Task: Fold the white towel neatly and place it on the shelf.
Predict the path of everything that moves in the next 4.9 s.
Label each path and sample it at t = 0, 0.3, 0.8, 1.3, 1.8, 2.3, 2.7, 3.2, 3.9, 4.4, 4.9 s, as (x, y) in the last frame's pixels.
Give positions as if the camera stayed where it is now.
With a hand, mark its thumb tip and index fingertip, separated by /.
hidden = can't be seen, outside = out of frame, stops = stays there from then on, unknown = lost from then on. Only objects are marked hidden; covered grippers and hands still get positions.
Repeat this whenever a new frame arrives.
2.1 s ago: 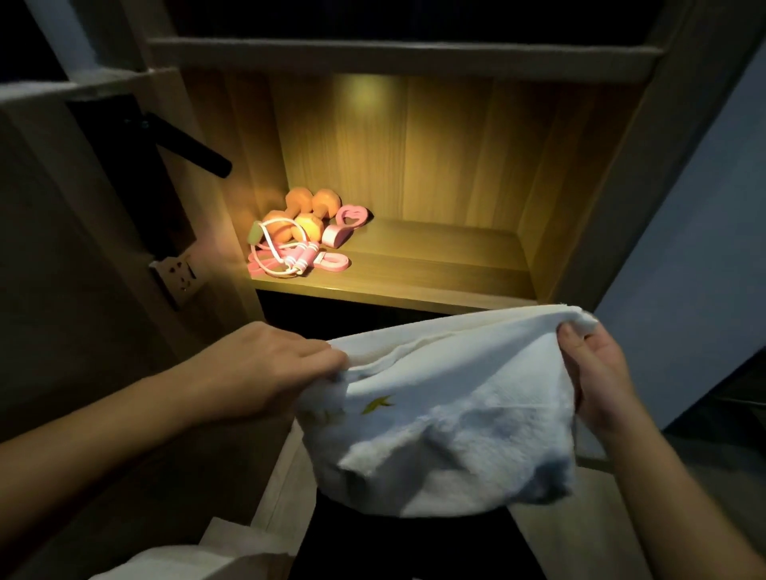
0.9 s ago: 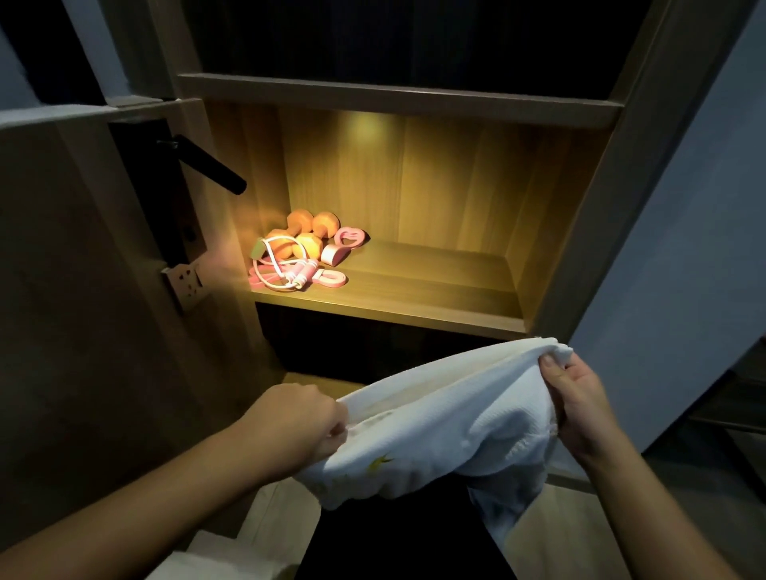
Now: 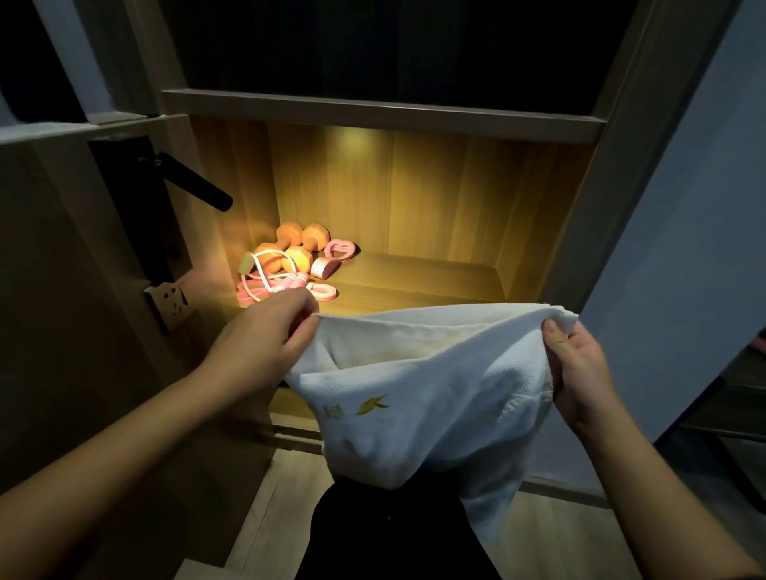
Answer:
white towel with gold logo: (431, 401) (445, 397) (455, 400) (429, 392) (419, 333) (438, 280) (426, 265) (409, 263) (400, 287) (397, 288) (406, 290)
left hand: (323, 317)/(321, 317) (319, 361)/(317, 348) (331, 420)/(340, 421) (297, 366)/(302, 352) (334, 180)/(316, 184) (308, 65)/(302, 63) (304, 46)/(293, 38) (299, 41)/(313, 67) (313, 136)/(310, 140) (281, 81)/(285, 119) (336, 54)/(339, 99)
right hand: (542, 320)/(533, 314) (545, 303)/(533, 299) (540, 298)/(526, 295) (544, 295)/(533, 289) (553, 186)/(548, 189) (595, 56)/(589, 85) (585, 71)/(579, 100) (562, 80)/(565, 105) (521, 123)/(508, 143) (546, 105)/(523, 143) (513, 82)/(490, 126)

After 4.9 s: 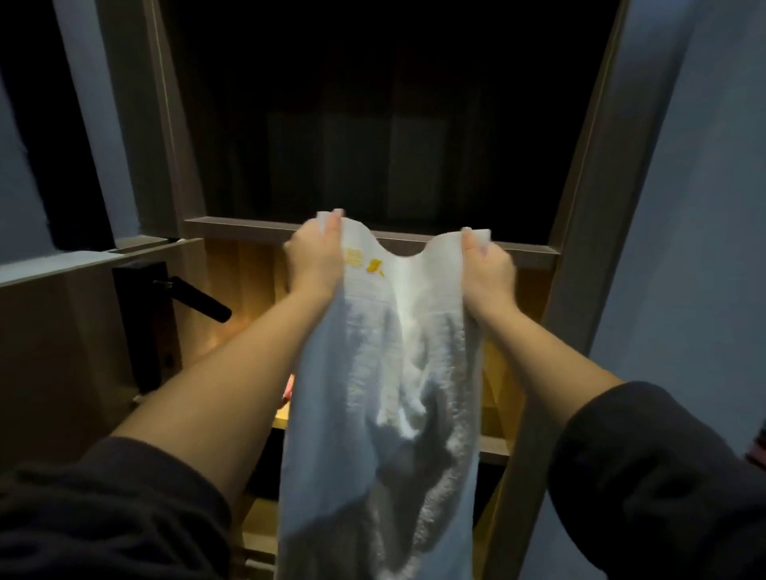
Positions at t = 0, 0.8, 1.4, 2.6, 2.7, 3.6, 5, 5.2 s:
white towel with gold logo: (385, 407) (392, 399) (395, 383) outside outside outside outside outside
left hand: (329, 210)/(330, 240) (287, 211)/(291, 242) (285, 180)/(291, 218) (145, 486)/(192, 523) (190, 488)/(216, 517) (286, 579)/outside outside outside/(271, 564)
right hand: (472, 231)/(458, 260) (520, 229)/(510, 259) (524, 198)/(513, 228) (658, 561)/(596, 526) (572, 516)/(543, 522) (463, 571)/outside outside outside/(487, 575)

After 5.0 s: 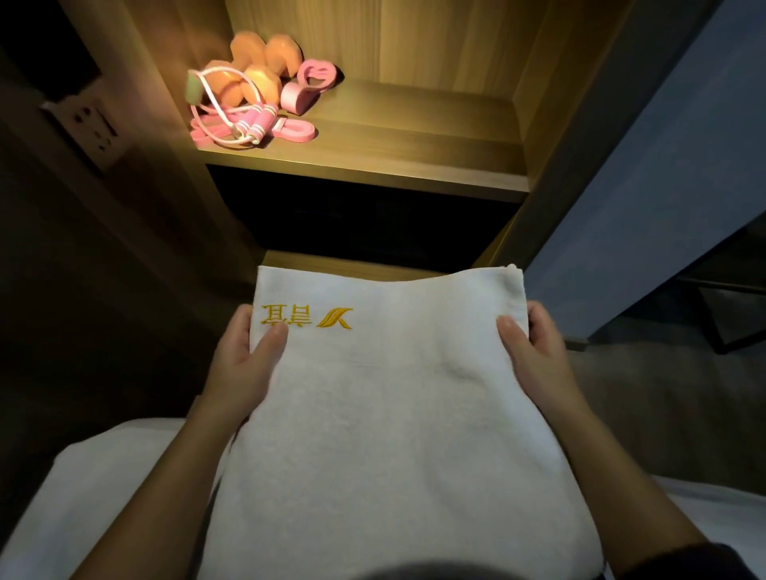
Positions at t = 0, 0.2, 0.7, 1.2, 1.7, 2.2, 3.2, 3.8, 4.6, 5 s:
white towel with gold logo: (395, 425) (391, 398) (390, 403) (391, 403) (386, 404) (388, 394) (387, 402) (391, 401) (388, 383) (382, 374)
left hand: (283, 324)/(289, 314) (268, 292)/(276, 278) (294, 298)/(299, 308) (301, 300)/(301, 311) (290, 325)/(291, 334) (286, 311)/(287, 315) (260, 420)/(250, 391) (262, 399)/(251, 401) (286, 403)/(291, 373) (300, 463)/(320, 400)
right hand: (497, 314)/(496, 311) (506, 294)/(501, 284) (478, 292)/(474, 305) (468, 303)/(467, 320) (475, 324)/(475, 331) (483, 316)/(478, 329) (524, 438)/(510, 399) (517, 403)/(510, 401) (485, 397)/(480, 349) (435, 463)/(421, 381)

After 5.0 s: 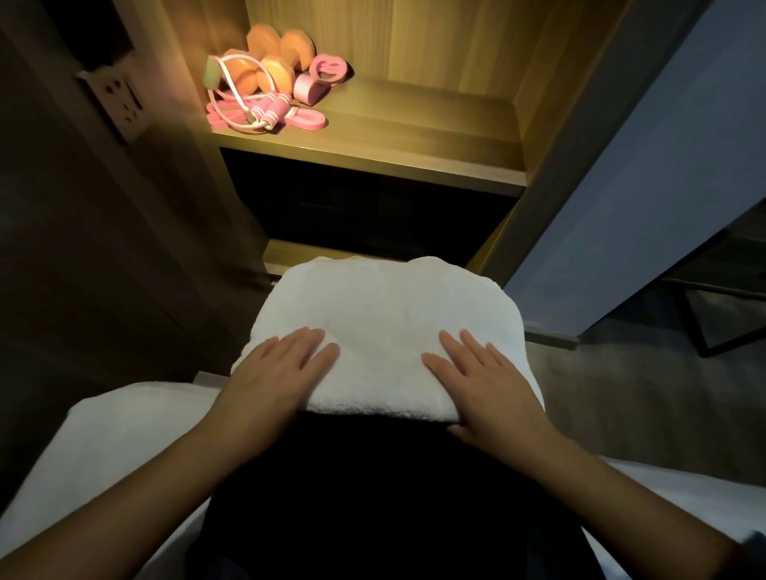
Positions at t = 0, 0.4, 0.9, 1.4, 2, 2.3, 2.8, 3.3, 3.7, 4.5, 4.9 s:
white towel with gold logo: (385, 337) (380, 274) (385, 228) (378, 222) (368, 233) (380, 256) (395, 337) (378, 343) (375, 342) (386, 342) (373, 349)
left hand: (306, 416)/(327, 359) (333, 259)/(331, 203) (341, 197)/(344, 174) (337, 187)/(341, 185) (320, 191)/(283, 122) (364, 264)/(366, 199) (385, 347)/(357, 335) (379, 316)/(375, 287) (380, 316)/(378, 290) (381, 311)/(368, 283) (333, 271)/(309, 263)
right hand: (432, 420)/(422, 345) (426, 305)/(412, 276) (452, 232)/(441, 217) (441, 230)/(431, 217) (432, 248)/(425, 238) (413, 257)/(393, 241) (437, 345)/(428, 328) (485, 333)/(482, 331) (501, 341)/(501, 344) (497, 334)/(496, 340) (408, 264)/(432, 259)

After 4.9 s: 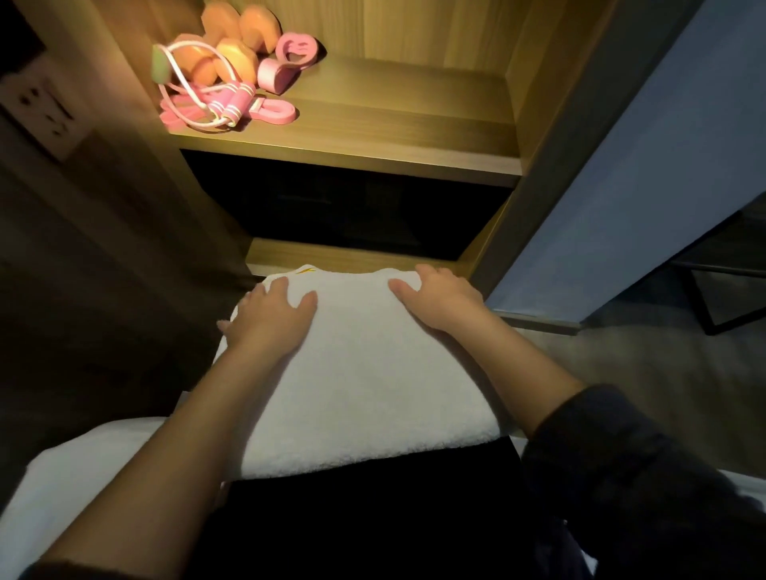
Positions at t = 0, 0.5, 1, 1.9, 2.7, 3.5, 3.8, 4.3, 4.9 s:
white towel with gold logo: (359, 373) (371, 388) (373, 425) (370, 408) (387, 441) (388, 430) stops
left hand: (309, 291)/(284, 280) (280, 315)/(243, 320) (322, 302)/(303, 265) (357, 299)/(358, 277) (345, 387)/(342, 332) (424, 370)/(414, 310) (452, 403)/(454, 334) (481, 404)/(469, 331) (467, 386)/(449, 318)
right hand: (392, 279)/(421, 267) (447, 309)/(472, 300) (416, 295)/(432, 256) (374, 296)/(377, 275) (427, 365)/(436, 309) (475, 347)/(469, 334) (483, 325)/(449, 321) (485, 344)/(448, 334) (501, 337)/(513, 348)

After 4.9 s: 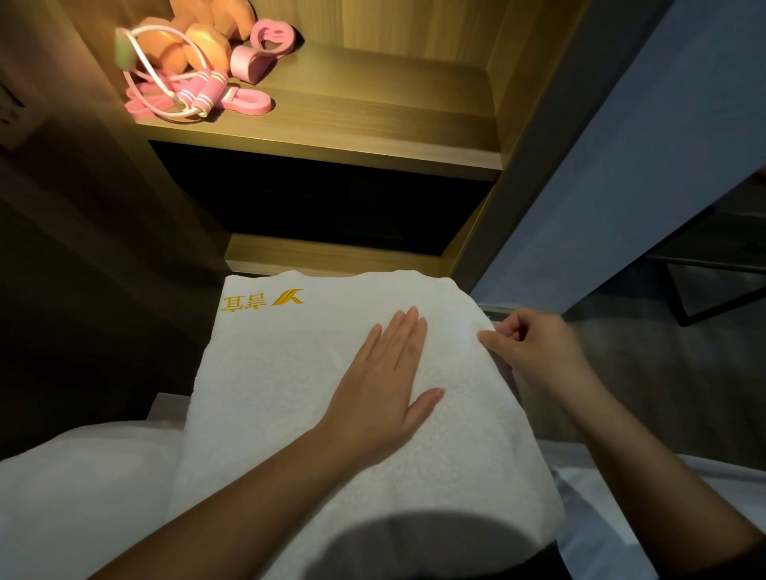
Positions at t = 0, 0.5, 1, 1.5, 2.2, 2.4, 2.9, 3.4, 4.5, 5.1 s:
left hand: (444, 383)/(426, 314) (444, 381)/(424, 315) (434, 369)/(415, 314) (434, 372)/(413, 311) (434, 372)/(416, 313) (434, 374)/(422, 313) (442, 385)/(441, 326) (437, 383)/(418, 316) (354, 342)/(331, 291) (237, 288)/(213, 282)
right hand: (479, 333)/(491, 344) (462, 336)/(467, 349) (479, 320)/(482, 354) (502, 316)/(480, 333) (478, 351)/(481, 362) (479, 347)/(478, 354) (470, 351)/(459, 348) (474, 339)/(454, 339) (407, 334)/(419, 292) (439, 286)/(472, 269)

